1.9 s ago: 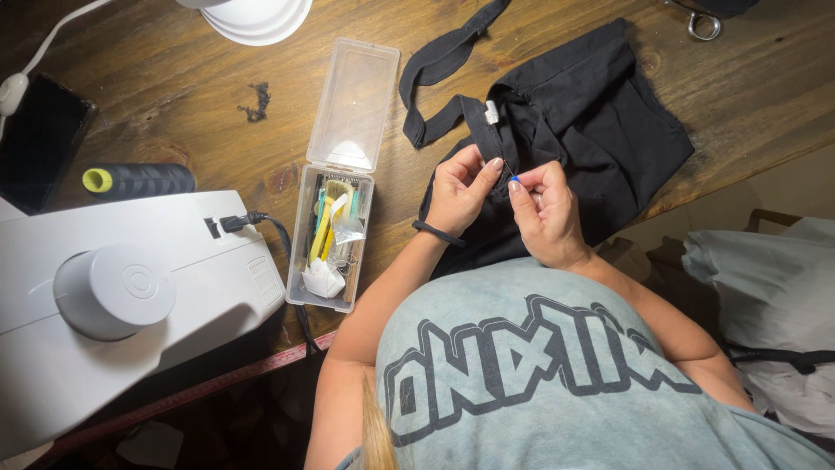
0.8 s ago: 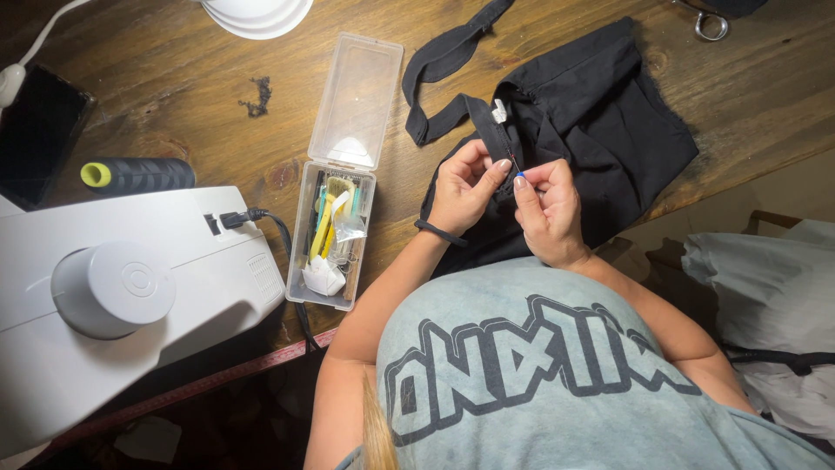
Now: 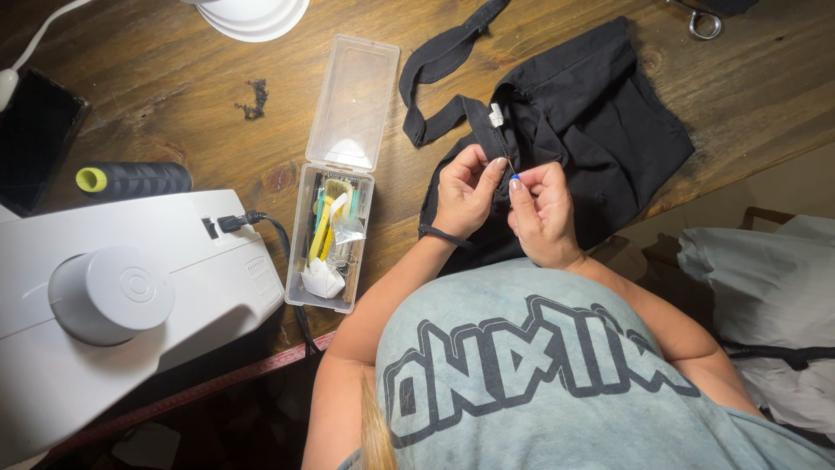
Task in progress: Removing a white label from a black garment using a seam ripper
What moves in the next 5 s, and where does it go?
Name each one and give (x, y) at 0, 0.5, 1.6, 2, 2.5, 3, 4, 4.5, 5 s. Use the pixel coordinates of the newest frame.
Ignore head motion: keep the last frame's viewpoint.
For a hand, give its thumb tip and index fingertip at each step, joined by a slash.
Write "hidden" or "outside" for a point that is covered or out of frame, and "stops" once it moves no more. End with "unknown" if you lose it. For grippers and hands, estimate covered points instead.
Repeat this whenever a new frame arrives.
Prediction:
blue seam ripper: (515, 179) (515, 177) (510, 174) (513, 173) (514, 176) (516, 181) (517, 165) (544, 164) (539, 155)
left hand: (503, 158)/(501, 167) (505, 163)/(501, 174) (499, 159)/(500, 173) (501, 166)/(502, 174) (494, 154)/(500, 163) (496, 153)/(499, 162) (505, 163)/(495, 178) (504, 160)/(514, 175) (491, 150)/(482, 141)
right hand: (517, 185)/(517, 183) (518, 182)/(520, 180) (513, 179)/(514, 178) (517, 173)/(515, 173) (517, 182)/(515, 180) (518, 184)/(517, 182) (521, 169)/(517, 168) (527, 161)/(528, 157) (519, 154)/(517, 158)

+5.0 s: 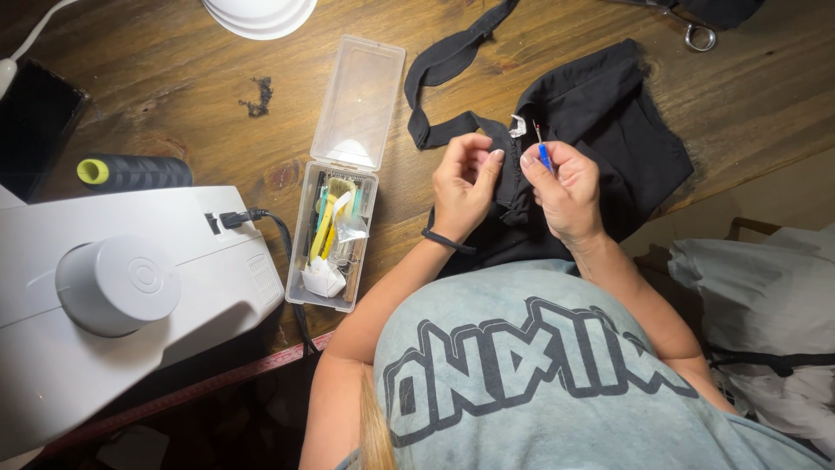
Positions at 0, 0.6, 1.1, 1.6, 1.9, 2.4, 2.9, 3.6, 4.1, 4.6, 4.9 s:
blue seam ripper: (544, 157) (544, 158) (536, 157) (533, 161) (538, 157) (542, 149) (532, 155) (535, 168) (536, 171) (529, 173) (520, 171)
left hand: (497, 151)/(488, 142) (496, 153)/(496, 146) (507, 166)/(506, 159) (496, 162)/(499, 156) (492, 159)/(498, 155) (492, 157)/(498, 153) (480, 147)/(487, 151) (472, 140)/(480, 144) (479, 146)/(481, 147) (483, 152)/(484, 152) (485, 153)/(484, 154)
right hand: (524, 156)/(522, 160) (522, 151)/(521, 152) (513, 151)/(515, 155) (509, 163)/(511, 159) (513, 157)/(513, 155) (523, 139)/(524, 150) (516, 147)/(521, 160) (544, 170)/(544, 164) (546, 171)/(543, 164) (542, 171)/(535, 165) (530, 177)/(524, 162)

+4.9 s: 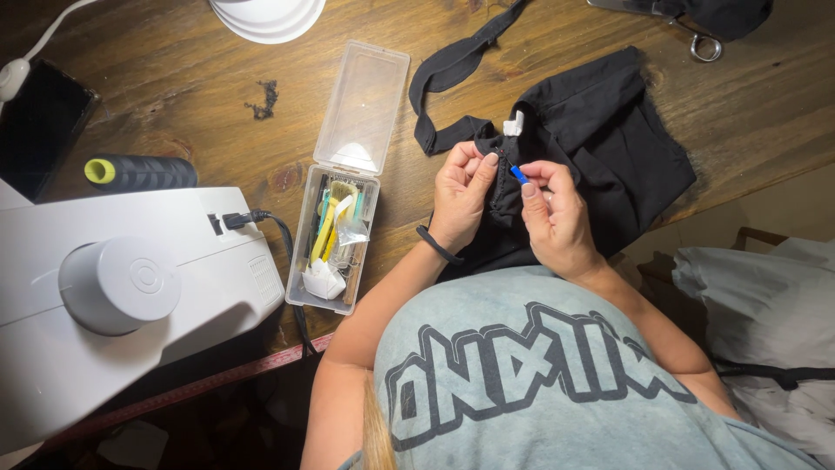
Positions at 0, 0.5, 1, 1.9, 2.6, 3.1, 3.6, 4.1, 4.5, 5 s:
blue seam ripper: (523, 179) (514, 171) (506, 164) (510, 176) (524, 145) (533, 134) (529, 147) (549, 136) (532, 161) (537, 197)
left hand: (489, 160)/(488, 161) (491, 159)/(475, 153) (483, 153)/(460, 134) (485, 153)/(486, 148) (502, 167)/(507, 162) (485, 156)/(499, 160) (498, 165)/(490, 187) (488, 158)/(498, 171) stops
right hand: (533, 185)/(527, 170) (525, 177)/(518, 169) (515, 165)/(514, 153) (519, 185)/(513, 171) (529, 151)/(526, 143) (514, 137)/(517, 157) (510, 145)/(512, 162) (531, 137)/(527, 163) (518, 162)/(520, 181) (540, 199)/(537, 187)

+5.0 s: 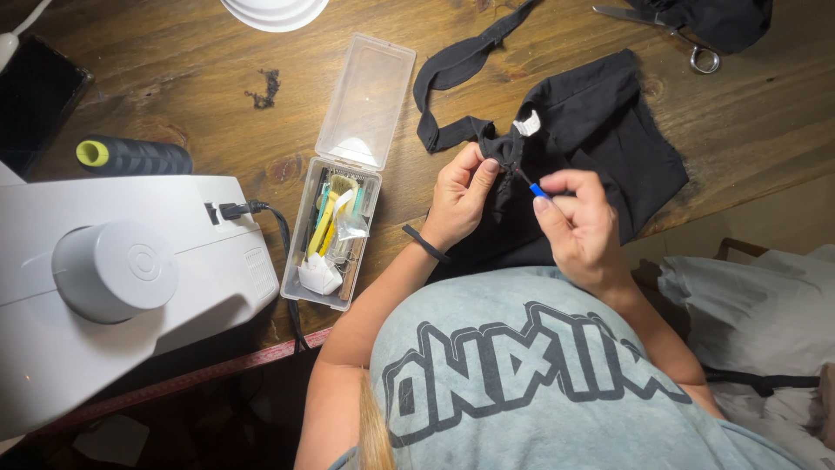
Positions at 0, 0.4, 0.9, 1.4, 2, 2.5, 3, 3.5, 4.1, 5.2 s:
blue seam ripper: (540, 195) (535, 195) (524, 189) (509, 176) (563, 119) (554, 129) (550, 126) (572, 124) (576, 131) (544, 197)
left hand: (495, 157)/(502, 170) (492, 157)/(500, 168) (500, 161)/(507, 172) (480, 151)/(494, 154) (497, 167)/(496, 183) (478, 148)/(480, 161) (495, 160)/(490, 172) (490, 160)/(495, 173) (490, 157)/(499, 168) (484, 162)/(494, 172)
right hand: (543, 196)/(540, 185) (537, 199)/(538, 195) (540, 187)/(520, 189) (519, 178)/(509, 173) (564, 132)/(564, 117) (513, 147)/(538, 152) (508, 152)/(528, 143) (527, 149)/(546, 135) (527, 153)/(562, 147) (543, 193)/(544, 184)

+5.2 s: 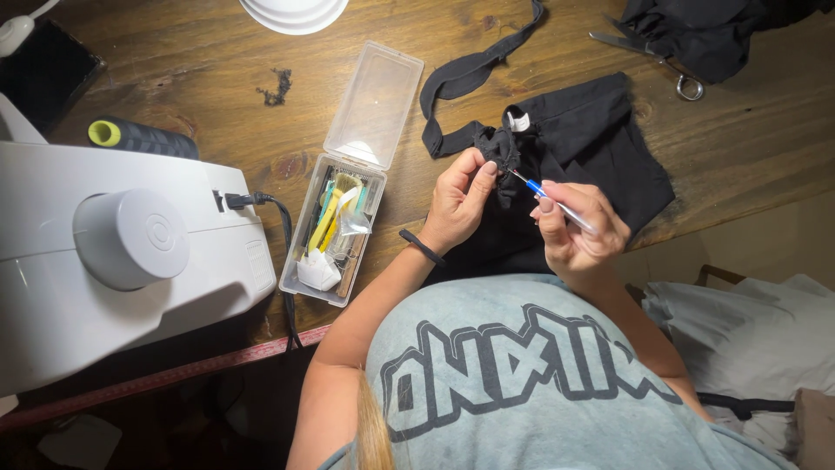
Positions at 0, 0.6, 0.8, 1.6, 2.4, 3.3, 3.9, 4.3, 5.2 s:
blue seam ripper: (548, 197) (529, 196) (513, 193) (614, 141) (583, 134) (580, 138) (550, 184) (539, 196) (513, 189)
left hand: (489, 166)/(498, 176) (493, 163)/(502, 173) (490, 163)/(497, 173) (489, 163)/(492, 175) (505, 166)/(501, 164) (490, 160)/(489, 164) (489, 159)/(492, 159) (489, 158)/(493, 158) (483, 152)/(486, 152)
right hand: (547, 193)/(548, 185) (527, 201)/(527, 191) (510, 203)/(511, 194) (603, 153)/(586, 149) (521, 155)/(556, 158) (520, 159)/(550, 159) (556, 191)/(548, 174) (544, 199)/(541, 190) (509, 197)/(514, 171)

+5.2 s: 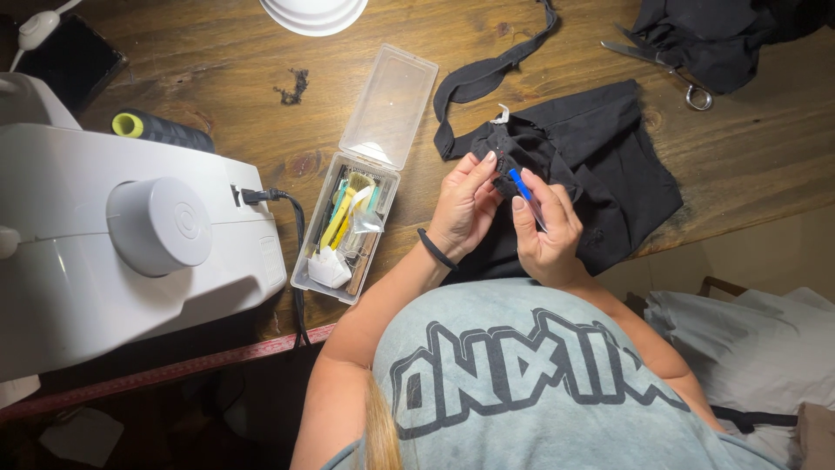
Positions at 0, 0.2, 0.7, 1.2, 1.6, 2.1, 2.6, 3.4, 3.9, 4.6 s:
blue seam ripper: (524, 192) (518, 195) (511, 190) (502, 181) (502, 182) (572, 161) (546, 169) (531, 165) (520, 160) (528, 148)
left hand: (495, 155)/(498, 155) (491, 153)/(492, 153) (496, 164)/(491, 169) (481, 149)/(488, 146) (490, 161)/(501, 157) (467, 133)/(476, 149) (520, 170)/(522, 163) (509, 178)/(508, 175) (504, 172)/(500, 174) (509, 176)/(511, 176)
right hand: (521, 199)/(526, 174) (526, 208)/(524, 180) (512, 201)/(511, 192) (509, 186)/(499, 182) (506, 188)/(485, 200) (563, 167)/(550, 166) (529, 164)/(530, 155) (526, 163)/(518, 163) (510, 168)/(505, 157) (517, 158)/(516, 159)

